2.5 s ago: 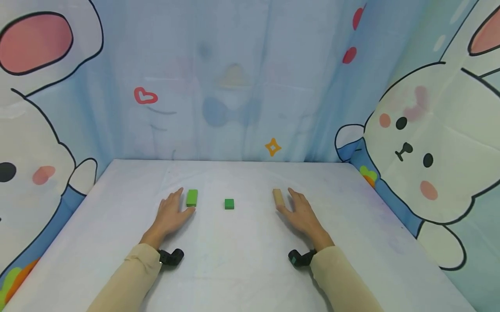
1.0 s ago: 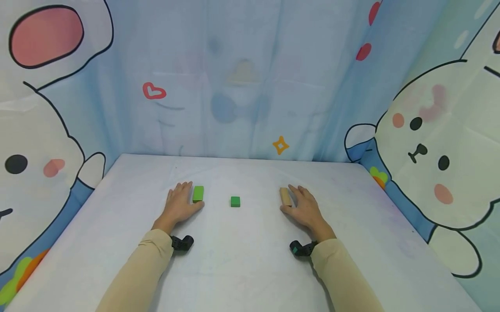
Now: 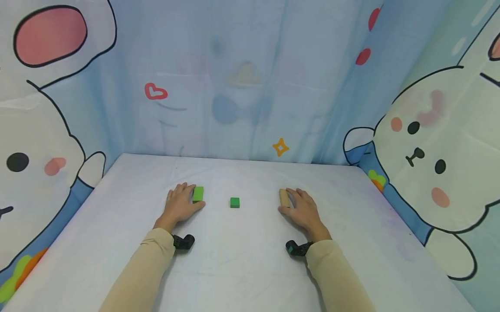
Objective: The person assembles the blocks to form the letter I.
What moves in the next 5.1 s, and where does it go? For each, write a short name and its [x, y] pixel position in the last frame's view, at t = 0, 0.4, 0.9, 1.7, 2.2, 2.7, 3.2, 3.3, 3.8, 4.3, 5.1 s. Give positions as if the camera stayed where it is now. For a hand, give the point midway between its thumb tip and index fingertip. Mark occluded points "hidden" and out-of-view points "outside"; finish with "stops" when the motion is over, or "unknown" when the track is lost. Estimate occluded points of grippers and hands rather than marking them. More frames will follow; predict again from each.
light green rectangular block: [198, 194] [198, 194] [198, 194] [198, 197] [201, 203] [205, 206] [214, 212] [216, 214] [223, 221] [232, 231] [237, 241]

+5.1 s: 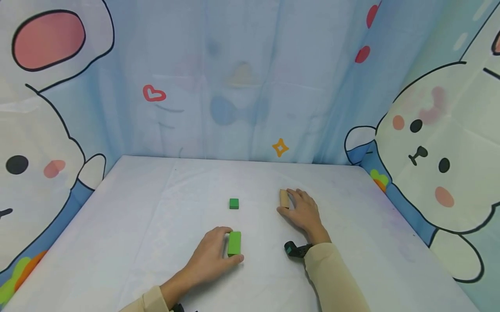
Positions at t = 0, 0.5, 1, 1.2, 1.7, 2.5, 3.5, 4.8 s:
left hand: [251, 240] [252, 244] [252, 247] [252, 248] [252, 248] [250, 248] [249, 251] [249, 252]

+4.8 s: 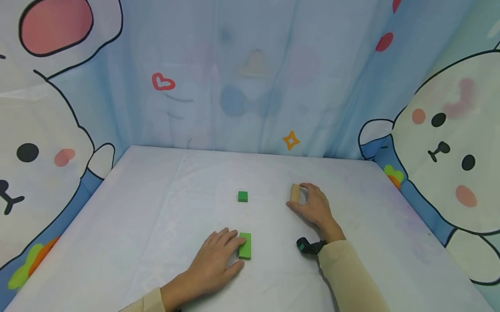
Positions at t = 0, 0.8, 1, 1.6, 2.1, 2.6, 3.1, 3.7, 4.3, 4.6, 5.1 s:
natural wood rectangular block: [295, 193] [292, 195] [291, 197] [287, 200] [277, 203] [268, 205] [262, 209] [253, 213] [248, 216] stops
right hand: [309, 192] [305, 193] [304, 194] [299, 198] [290, 201] [281, 203] [274, 207] [265, 211] stops

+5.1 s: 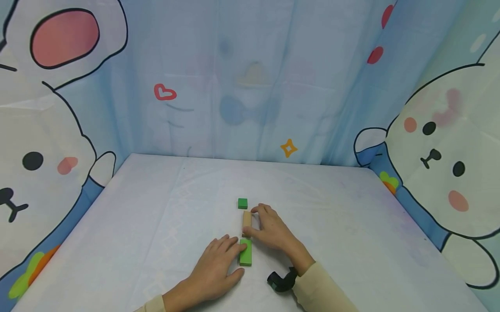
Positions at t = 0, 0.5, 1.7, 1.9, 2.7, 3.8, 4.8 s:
left hand: [260, 254] [260, 253] [260, 254] [260, 253] [260, 250] [262, 235] [263, 236]
right hand: [262, 218] [261, 221] [261, 222] [261, 222] [266, 213] [264, 202] [260, 201]

